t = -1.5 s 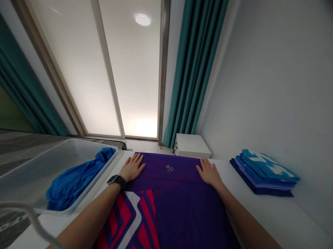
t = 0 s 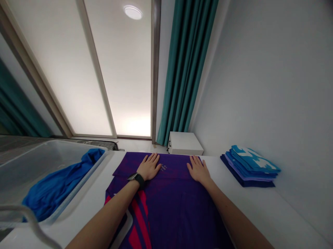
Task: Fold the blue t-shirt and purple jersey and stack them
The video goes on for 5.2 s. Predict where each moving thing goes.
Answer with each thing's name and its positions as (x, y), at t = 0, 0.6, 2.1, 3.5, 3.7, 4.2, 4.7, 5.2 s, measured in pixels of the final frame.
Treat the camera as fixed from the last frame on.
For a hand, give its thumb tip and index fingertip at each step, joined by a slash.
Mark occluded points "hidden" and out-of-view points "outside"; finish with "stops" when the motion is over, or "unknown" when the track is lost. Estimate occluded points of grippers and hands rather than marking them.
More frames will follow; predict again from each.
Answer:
left hand: (161, 165)/(160, 156) (131, 160)/(131, 154) (128, 153)/(130, 152) (127, 153)/(129, 153) (127, 153)/(128, 153) (127, 153)/(130, 152) (127, 153)/(129, 152) (125, 150)/(126, 150)
right hand: (188, 164)/(191, 157) (188, 165)/(191, 157) (196, 160)/(194, 156) (198, 155)/(196, 156) (198, 156)/(196, 156) (199, 156)/(198, 153) (197, 156)/(197, 157) (200, 155)/(200, 156)

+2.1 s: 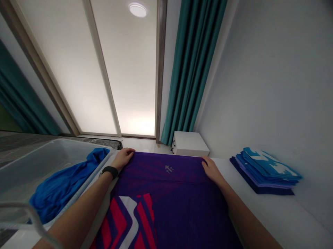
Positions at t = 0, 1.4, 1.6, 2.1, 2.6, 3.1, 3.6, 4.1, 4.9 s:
purple jersey with pink stripes: (164, 204) (164, 202) (165, 202) (165, 203) (165, 203) (166, 204) (166, 200) (168, 199) (168, 214)
left hand: (133, 153)/(135, 152) (132, 154)/(133, 153) (132, 153)/(133, 153) (132, 153)/(134, 152) (132, 153)/(134, 152) (129, 150)/(131, 150) (130, 148)/(132, 147) (129, 145)/(130, 144) (108, 198)/(111, 200)
right hand: (203, 162)/(200, 157) (206, 157)/(203, 158) (206, 158)/(203, 158) (207, 158)/(205, 155) (205, 158)/(204, 159) (208, 157)/(207, 158) (209, 153)/(206, 153) (212, 152)/(211, 153) (232, 208)/(227, 206)

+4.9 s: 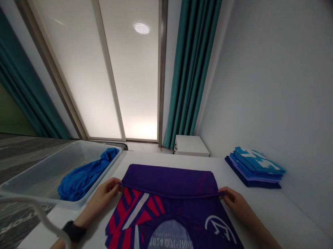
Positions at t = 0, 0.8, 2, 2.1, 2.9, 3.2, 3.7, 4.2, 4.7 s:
left hand: (122, 184)/(123, 188) (127, 189)/(124, 192) (124, 187)/(125, 187) (124, 187)/(125, 186) (120, 183)/(124, 186) (119, 182)/(124, 184) (119, 182)/(124, 183) (125, 170)/(128, 167) (132, 165)/(132, 164)
right hand: (222, 195)/(219, 195) (220, 195)/(216, 193) (219, 195)/(215, 193) (218, 195)/(214, 193) (166, 192)/(160, 193) (129, 192)/(130, 190) (133, 182)/(132, 184) (137, 174)/(138, 176) (128, 188)/(126, 190)

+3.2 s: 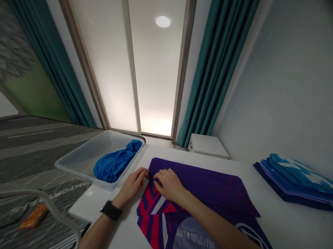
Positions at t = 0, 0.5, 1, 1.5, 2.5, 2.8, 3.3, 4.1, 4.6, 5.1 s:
left hand: (147, 171)/(150, 174) (147, 172)/(151, 173) (149, 161)/(151, 159) (154, 157)/(153, 156) (154, 156)/(155, 156) (153, 157)/(154, 156) (153, 157)/(155, 157) (152, 155)/(154, 155) (154, 158)/(156, 158) (161, 170)/(162, 160)
right hand: (155, 182)/(155, 181) (157, 174)/(156, 175) (163, 167)/(163, 169) (154, 179)/(153, 180) (150, 191)/(146, 187) (150, 190)/(146, 187) (150, 193)/(145, 186) (148, 191)/(146, 175) (149, 191)/(147, 176) (162, 175)/(164, 164)

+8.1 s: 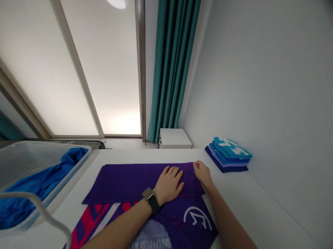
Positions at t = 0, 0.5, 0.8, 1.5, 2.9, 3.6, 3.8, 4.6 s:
left hand: (184, 183)/(184, 173) (183, 183)/(182, 172) (182, 183)/(181, 170) (168, 180)/(169, 169) (149, 180)/(149, 168) (149, 181)/(149, 168) unknown
right hand: (195, 163)/(193, 166) (193, 165)/(194, 168) (186, 166)/(183, 161) (178, 174)/(179, 165) (154, 177)/(154, 165) (182, 171)/(184, 162) (183, 171)/(185, 162) (180, 167)/(183, 159)

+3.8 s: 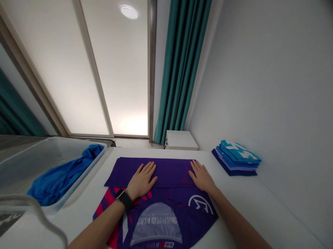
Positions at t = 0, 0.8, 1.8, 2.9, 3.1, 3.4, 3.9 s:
right hand: (189, 172)/(191, 163) (187, 167)/(190, 160) (165, 173)/(166, 163) (180, 170)/(182, 162) (189, 168)/(190, 161) (194, 168)/(195, 161) (197, 167)/(195, 161)

